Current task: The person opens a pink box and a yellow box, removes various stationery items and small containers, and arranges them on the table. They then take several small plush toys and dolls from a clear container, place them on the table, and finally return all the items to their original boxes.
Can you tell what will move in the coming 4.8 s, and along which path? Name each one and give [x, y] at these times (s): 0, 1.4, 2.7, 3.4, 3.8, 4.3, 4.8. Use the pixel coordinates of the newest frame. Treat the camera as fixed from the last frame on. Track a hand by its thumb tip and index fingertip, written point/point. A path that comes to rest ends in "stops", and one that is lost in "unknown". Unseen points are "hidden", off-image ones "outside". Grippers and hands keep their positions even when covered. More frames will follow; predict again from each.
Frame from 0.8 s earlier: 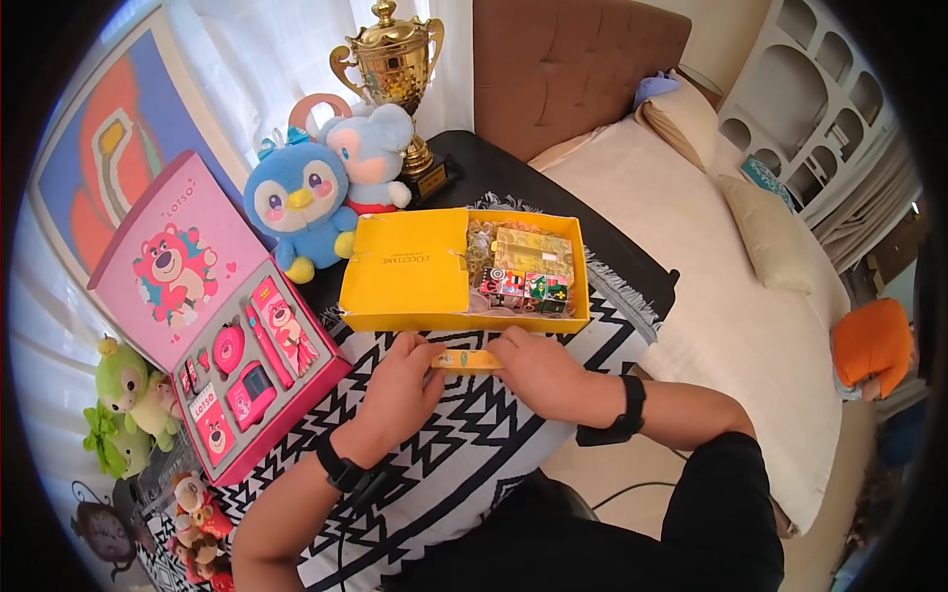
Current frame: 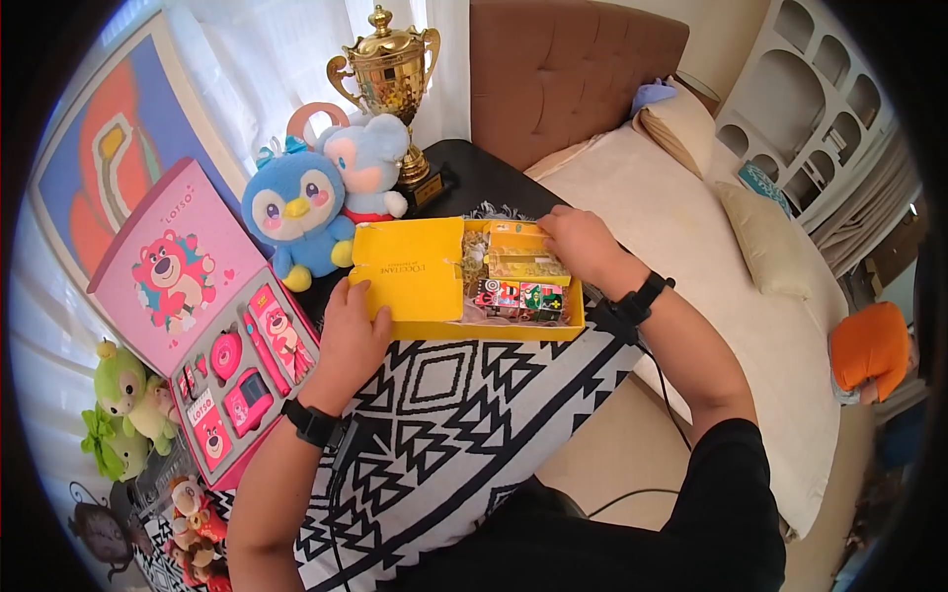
yellow gift box: [468, 281] [464, 279] [431, 287] [416, 310] [420, 310] [354, 348] [342, 341]
left hand: [382, 310]/[362, 281] [531, 321]/[513, 282] [381, 276]/[378, 265] [363, 298]/[333, 271] [388, 306]/[363, 274] [212, 455]/[183, 430] [208, 499]/[166, 484]
right hand: [553, 241]/[548, 233] [556, 247]/[554, 235] [469, 284]/[488, 249] [475, 350]/[460, 276] [458, 369]/[456, 308] [362, 402]/[326, 362] [195, 517]/[169, 482]

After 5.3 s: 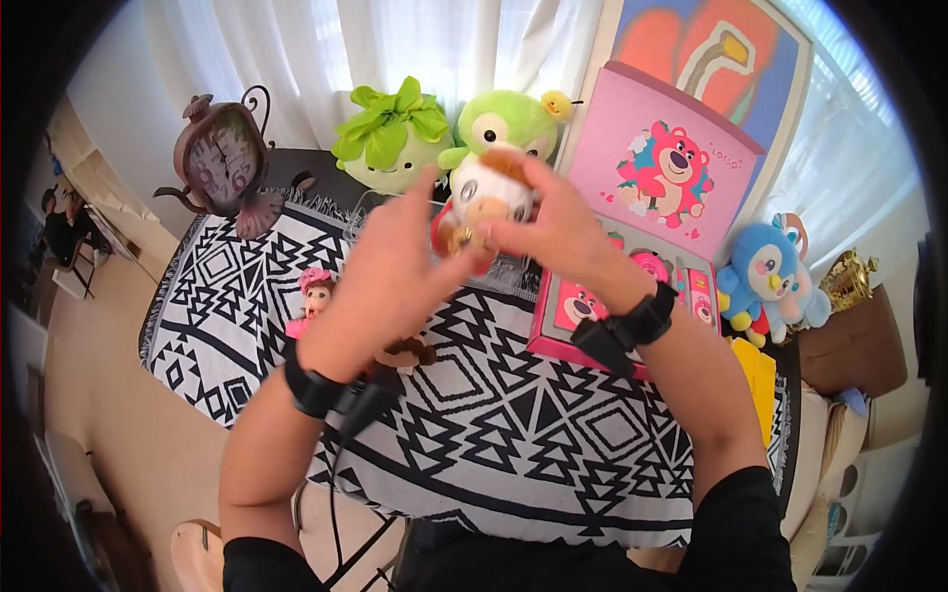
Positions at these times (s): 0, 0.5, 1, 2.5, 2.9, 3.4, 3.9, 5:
white horse plush in red outfit: [483, 204] [478, 221] [500, 232] [509, 229] stops
brown horse plush with red hat: [403, 348] [402, 332] [412, 223] [451, 227] stops
small doll in pink dress: [314, 302] [314, 302] [314, 302] [314, 302] [319, 308] [318, 281] [371, 213] hidden
small doll in red dress: [356, 368] [356, 368] [356, 368] [356, 368] [360, 361] [377, 317] [404, 223] [427, 224]
left hand: [466, 251]/[427, 167] [425, 320]/[397, 291] [426, 235]/[405, 195] [408, 194]/[401, 178] [324, 306]/[301, 278] [321, 273]/[305, 241] [378, 215]/[369, 193] [410, 224]/[422, 181]
right hand: [482, 227]/[489, 156] [482, 244]/[473, 175] [501, 252]/[486, 201] [467, 250]/[473, 193] [358, 367]/[357, 319] [370, 332]/[379, 280] [405, 239]/[421, 206] [686, 148]/[703, 105]

